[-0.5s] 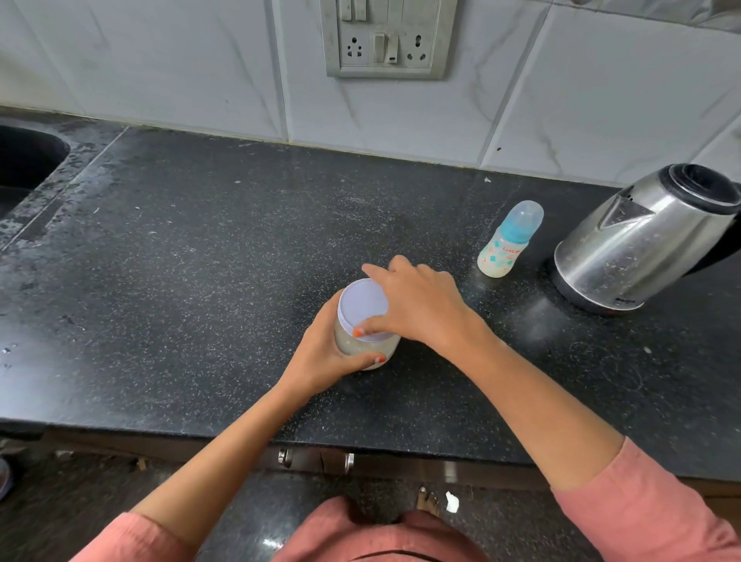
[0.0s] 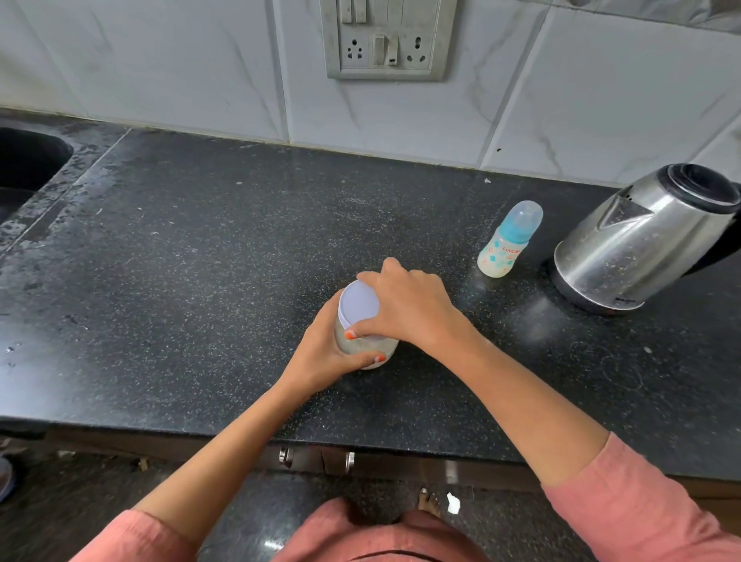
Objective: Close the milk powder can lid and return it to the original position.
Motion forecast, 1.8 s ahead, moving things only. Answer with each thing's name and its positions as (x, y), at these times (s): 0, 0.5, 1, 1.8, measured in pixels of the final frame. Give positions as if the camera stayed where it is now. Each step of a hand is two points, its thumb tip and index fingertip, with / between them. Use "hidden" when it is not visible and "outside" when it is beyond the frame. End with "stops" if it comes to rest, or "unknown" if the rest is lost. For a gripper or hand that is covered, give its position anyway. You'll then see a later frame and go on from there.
clear milk powder jar: (366, 340) (366, 340) (369, 335) (388, 240)
round lavender jar lid: (369, 307) (370, 309) (371, 308) (391, 215)
left hand: (384, 356)/(364, 287) (382, 355)/(365, 293) (373, 369)/(351, 296) (391, 263)/(377, 218)
right hand: (346, 326)/(358, 271) (353, 330)/(339, 274) (376, 380)/(384, 294) (383, 265)/(403, 220)

